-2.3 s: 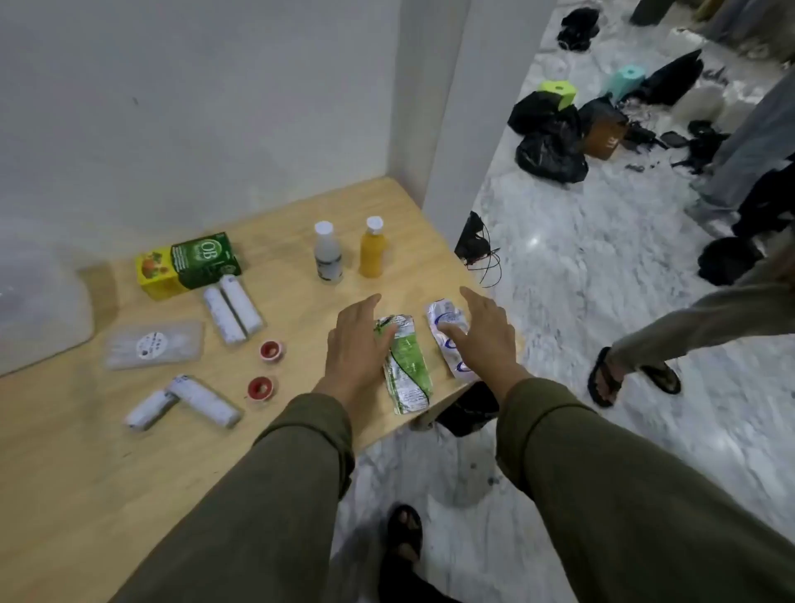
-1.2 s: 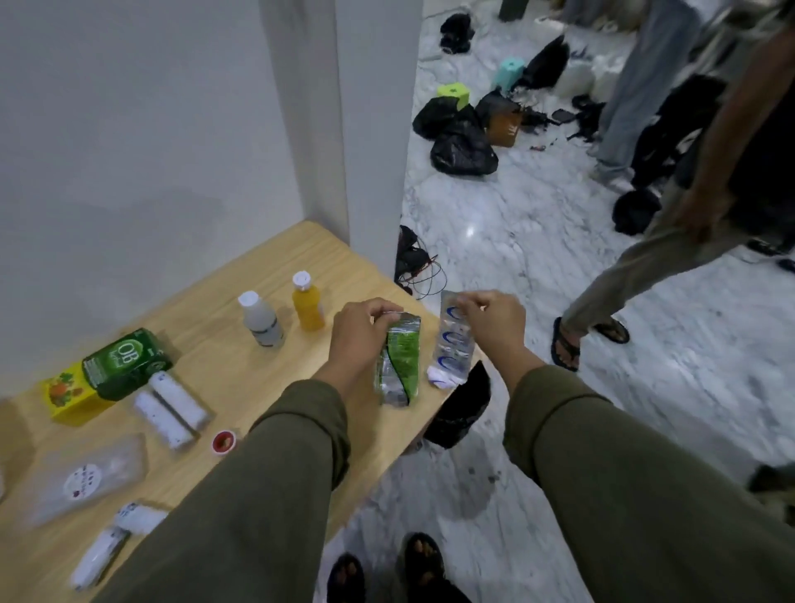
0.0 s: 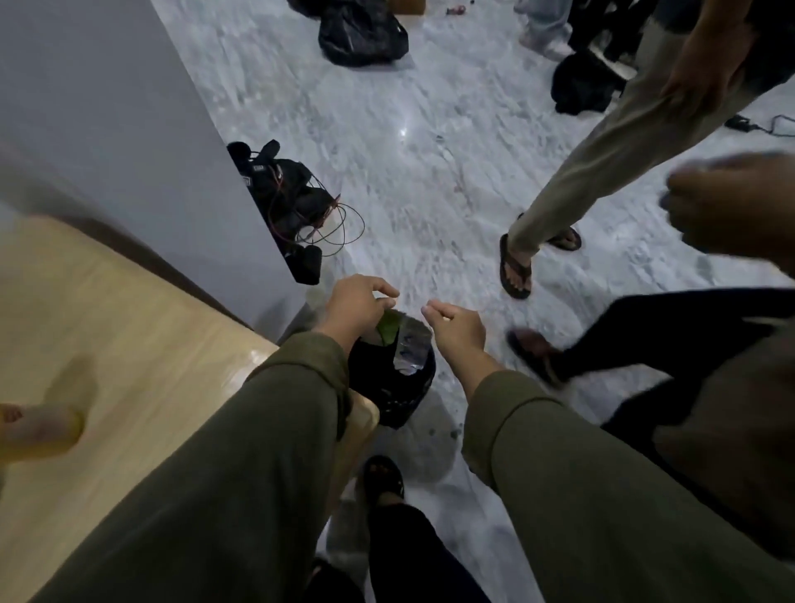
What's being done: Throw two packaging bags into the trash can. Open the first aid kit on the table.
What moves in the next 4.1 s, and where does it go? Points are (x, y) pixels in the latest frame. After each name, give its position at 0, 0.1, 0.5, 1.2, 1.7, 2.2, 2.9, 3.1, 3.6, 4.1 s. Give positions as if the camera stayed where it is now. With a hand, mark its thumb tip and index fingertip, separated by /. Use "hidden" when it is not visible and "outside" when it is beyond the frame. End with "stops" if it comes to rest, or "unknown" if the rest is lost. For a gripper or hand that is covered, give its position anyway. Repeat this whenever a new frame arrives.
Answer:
green and white packaging bag: (386, 327) (373, 362) (373, 362) hidden hidden hidden hidden hidden hidden hidden
white and blue packaging bag: (411, 344) (396, 368) hidden hidden hidden hidden hidden hidden hidden hidden
left hand: (392, 296)/(394, 291) (391, 300)/(390, 282) (377, 306)/(363, 236) outside unknown
right hand: (424, 308)/(428, 306) (417, 304)/(427, 299) (408, 304)/(436, 269) outside/(87, 233) unknown

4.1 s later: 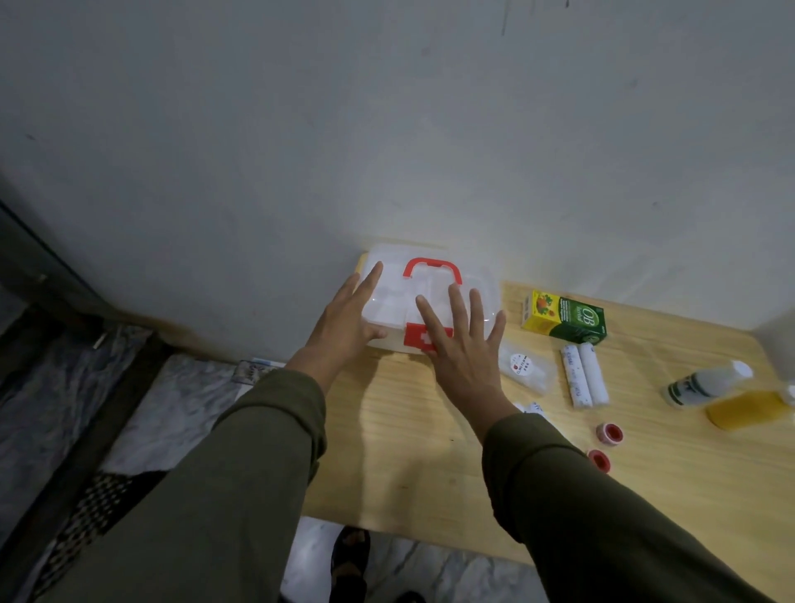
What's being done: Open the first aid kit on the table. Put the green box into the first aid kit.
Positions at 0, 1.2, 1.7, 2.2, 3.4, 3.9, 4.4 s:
first aid kit with clear lid and red handle: (426, 300) (425, 281) stops
left hand: (384, 330)/(375, 262) (400, 313)/(359, 258) (398, 317)/(358, 258) (398, 317)/(358, 259) (507, 330)/(486, 261) (508, 360)/(488, 287) (506, 354)/(486, 292)
right hand: (420, 356)/(427, 295) (451, 216)/(449, 180) (436, 202)/(456, 154) (435, 207)/(465, 163) (550, 293)/(579, 245) (569, 330)/(579, 284) (570, 329)/(575, 287)

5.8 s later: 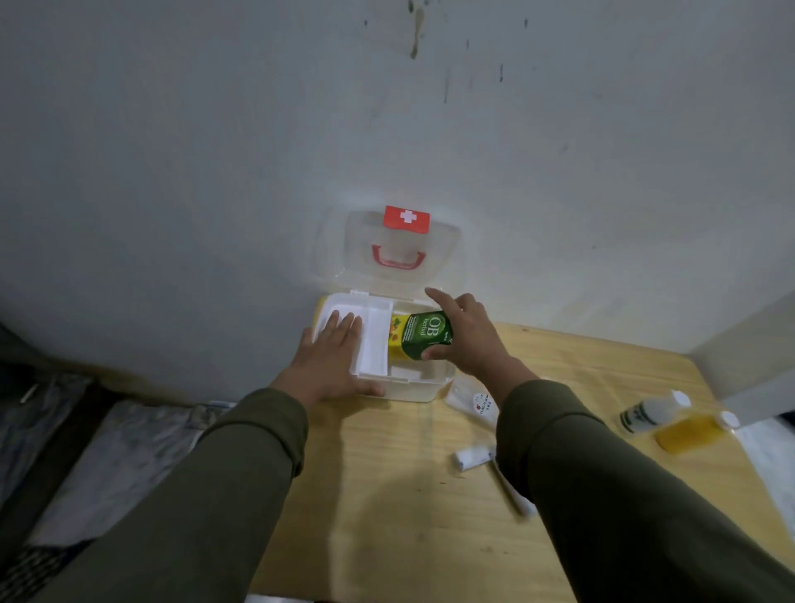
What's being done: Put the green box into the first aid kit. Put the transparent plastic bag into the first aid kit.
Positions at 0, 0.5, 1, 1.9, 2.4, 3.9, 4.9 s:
green and yellow box: (421, 336) (408, 335) (398, 362) (395, 360) (396, 352) (392, 346) (397, 339)
left hand: (385, 390)/(357, 314) (385, 390)/(358, 315) (384, 391)/(358, 317) (385, 391)/(358, 316) (383, 392)/(359, 315) (383, 390)/(359, 313) (411, 392)/(376, 319)
right hand: (421, 355)/(428, 288) (405, 345)/(418, 293) (406, 316)/(418, 298) (405, 296)/(411, 289) (407, 296)/(402, 312) (393, 295)/(396, 298) (479, 429)/(496, 379)

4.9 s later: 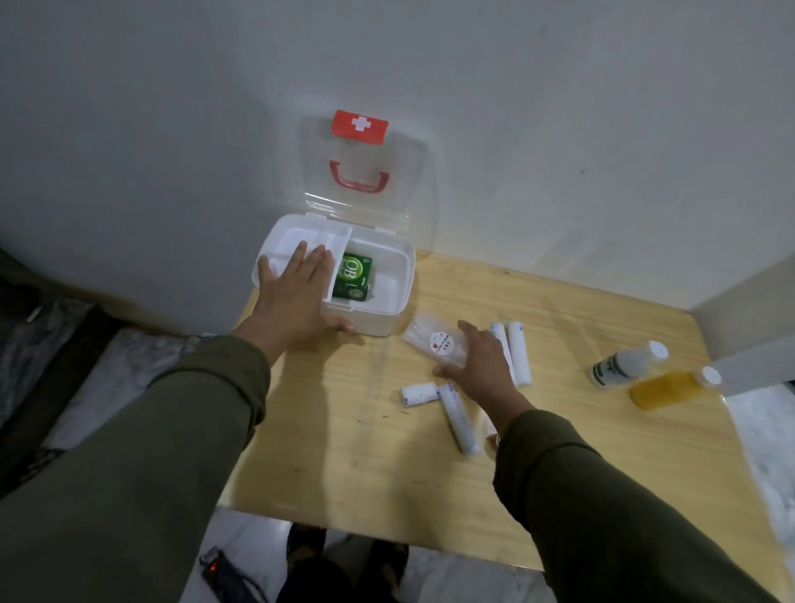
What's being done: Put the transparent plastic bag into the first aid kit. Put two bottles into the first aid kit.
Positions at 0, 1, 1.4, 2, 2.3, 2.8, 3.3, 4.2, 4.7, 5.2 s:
transparent plastic bag with round label: (437, 339) (394, 263) (360, 282) (359, 289) (349, 292) (344, 288) (342, 284) (358, 300) stops
left hand: (359, 324)/(328, 246) (337, 320)/(311, 240) (338, 320)/(311, 239) (338, 320)/(312, 239) (338, 320)/(312, 239) (338, 318)/(314, 239) (337, 317)/(312, 239) (341, 304)/(320, 227) (500, 324)/(509, 242) (638, 379)/(664, 324)
right hand: (434, 369)/(460, 321) (386, 273)/(420, 216) (344, 300)/(363, 250) (353, 275)/(375, 250) (362, 269)/(369, 257) (351, 267)/(357, 238) (320, 292)/(347, 237) (353, 245)/(384, 212) (546, 285)/(589, 244) (698, 380)/(727, 343)

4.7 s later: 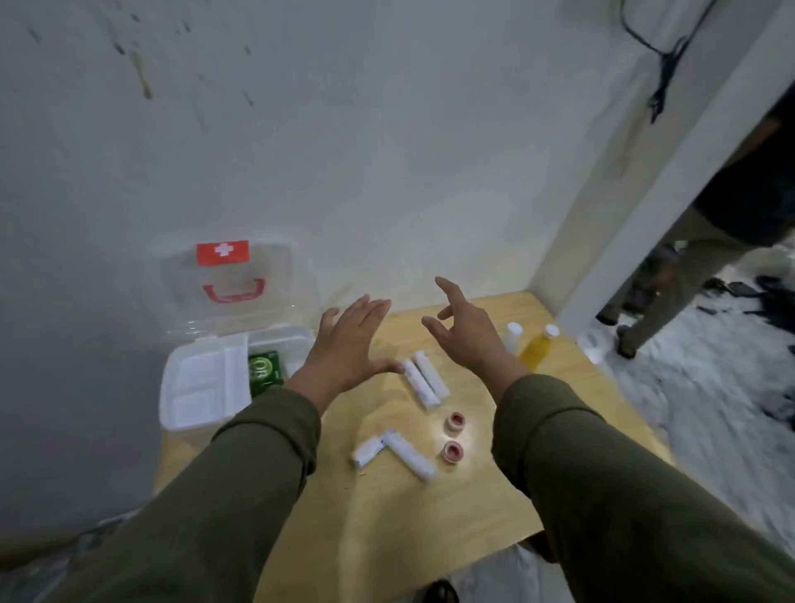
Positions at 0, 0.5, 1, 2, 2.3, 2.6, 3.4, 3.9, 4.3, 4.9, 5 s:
white bottle with dark label: (511, 338) (511, 338) (512, 348) (437, 306) (343, 305) (274, 321) (286, 335) (293, 345) (294, 342) stops
yellow bottle with white cap: (538, 348) (538, 348) (541, 347) (475, 306) (381, 313) (305, 325) (298, 361) (298, 371) (298, 372) (304, 365) (305, 363)
left hand: (406, 360)/(385, 296) (514, 354)/(511, 309) (515, 340)/(522, 319) (445, 282)/(451, 272) (347, 280)/(356, 263) (272, 294)/(282, 273) (284, 318)/(296, 301) (289, 338)/(303, 325) (286, 337)/(301, 318) (363, 294)/(361, 268) (376, 305)/(373, 281)
right hand: (424, 317)/(439, 277) (547, 337)/(550, 305) (547, 342)/(544, 326) (477, 288)/(482, 276) (383, 289)/(390, 275) (307, 303)/(315, 288) (296, 346)/(301, 330) (298, 355)/(303, 334) (295, 360)/(302, 333) (403, 342)/(405, 307) (419, 347)/(416, 315)

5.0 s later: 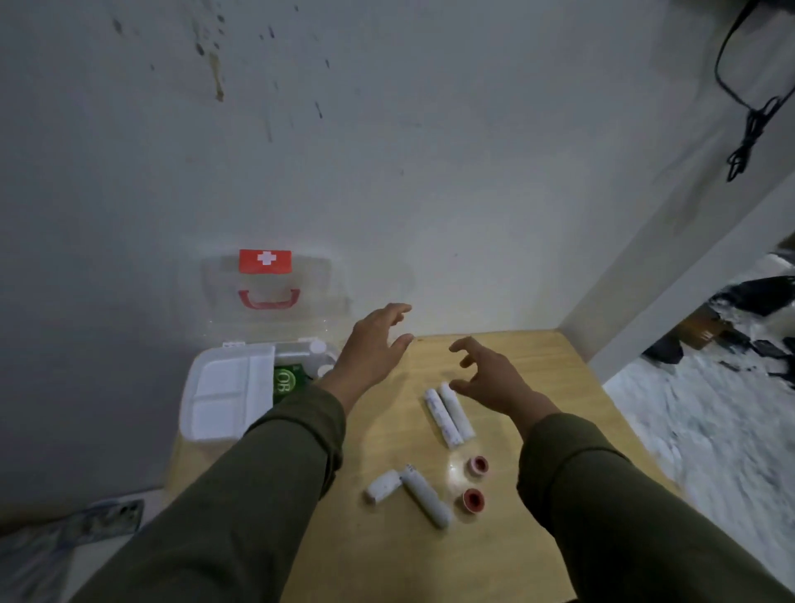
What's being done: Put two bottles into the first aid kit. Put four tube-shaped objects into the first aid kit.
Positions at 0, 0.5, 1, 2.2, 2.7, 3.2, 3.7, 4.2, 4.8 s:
white wrapped bandage roll with print: (442, 418) (442, 418) (447, 419) (306, 382) (308, 400) (314, 415) (311, 413) stops
white wrapped bandage roll: (457, 412) (457, 412) (457, 407) (343, 379) (336, 400) (337, 411) stops
left hand: (412, 335)/(410, 308) (438, 399)/(418, 381) (443, 404)/(434, 392) (315, 369)/(313, 348) (312, 403)/(318, 391) (318, 411)/(321, 403) (316, 417)/(317, 395) (316, 416)/(318, 385) (336, 413)/(334, 381)
right hand: (449, 383)/(449, 348) (454, 398)/(446, 375) (452, 393)/(447, 378) (351, 362)/(358, 345) (336, 399)/(341, 388) (349, 412)/(338, 400) (353, 416)/(341, 400) (350, 419)/(343, 395) (374, 429)/(369, 394)

